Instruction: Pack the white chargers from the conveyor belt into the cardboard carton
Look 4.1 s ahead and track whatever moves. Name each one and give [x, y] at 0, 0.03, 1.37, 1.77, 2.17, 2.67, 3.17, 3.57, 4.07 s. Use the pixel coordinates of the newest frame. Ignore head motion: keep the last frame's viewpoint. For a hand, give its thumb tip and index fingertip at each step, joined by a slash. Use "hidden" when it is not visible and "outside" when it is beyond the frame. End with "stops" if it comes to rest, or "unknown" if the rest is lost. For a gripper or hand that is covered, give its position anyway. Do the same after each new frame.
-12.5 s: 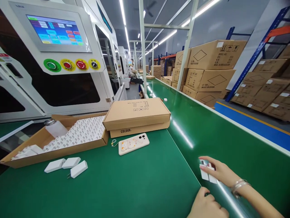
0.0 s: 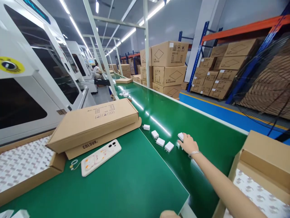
bunch of three white chargers: [170, 145] [170, 145] [176, 157] [172, 155] [177, 157] [187, 158] [189, 164] [240, 206] outside
right hand: [181, 139]/[183, 135] [180, 139]/[183, 135] [182, 161]/[178, 158] [168, 155]/[169, 149] [177, 161]/[174, 151] [189, 166]/[187, 157] [184, 166]/[184, 164] [240, 181]/[227, 183] outside

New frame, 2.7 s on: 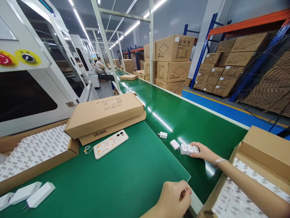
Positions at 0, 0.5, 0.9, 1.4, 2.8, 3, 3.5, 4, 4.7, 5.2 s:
bunch of three white chargers: [189, 149] [190, 154] [236, 185] outside hidden hidden hidden hidden hidden hidden
pair of white chargers: [169, 140] [169, 140] [169, 140] [169, 140] [216, 160] [221, 159] [212, 170] [206, 167] hidden hidden
left hand: [185, 192]/[191, 197] [184, 193]/[191, 198] [183, 188]/[190, 192] [199, 160]/[191, 152] [189, 168]/[194, 161] [190, 165]/[193, 157] [171, 154]/[175, 153] stops
right hand: [191, 155]/[189, 148] [187, 154]/[187, 152] [238, 164]/[225, 165] [281, 195]/[269, 201] [248, 150]/[242, 154] [245, 149]/[240, 151] [193, 177]/[180, 150] [192, 161]/[186, 154] [224, 179]/[214, 174] [227, 189]/[217, 185]

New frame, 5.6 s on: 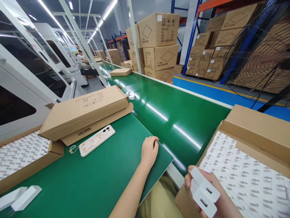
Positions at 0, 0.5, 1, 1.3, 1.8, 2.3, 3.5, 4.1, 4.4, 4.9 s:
pair of white chargers: [204, 193] [260, 138] hidden hidden hidden hidden hidden hidden hidden hidden
left hand: [156, 141]/[160, 142] [155, 141]/[159, 142] [155, 141]/[159, 142] [156, 142]/[160, 142] [156, 141]/[160, 142] [156, 142]/[160, 142] [161, 145]/[164, 143] [156, 141]/[158, 137] [152, 139]/[153, 134] [152, 140]/[157, 142]
right hand: [194, 169]/[189, 172] [259, 129]/[260, 130] [245, 140]/[242, 143] [246, 139]/[240, 144] [238, 139]/[231, 139] [236, 140]/[230, 143] [232, 143]/[228, 145] [258, 132]/[249, 132] [179, 121]/[179, 126] [149, 110]/[151, 109]

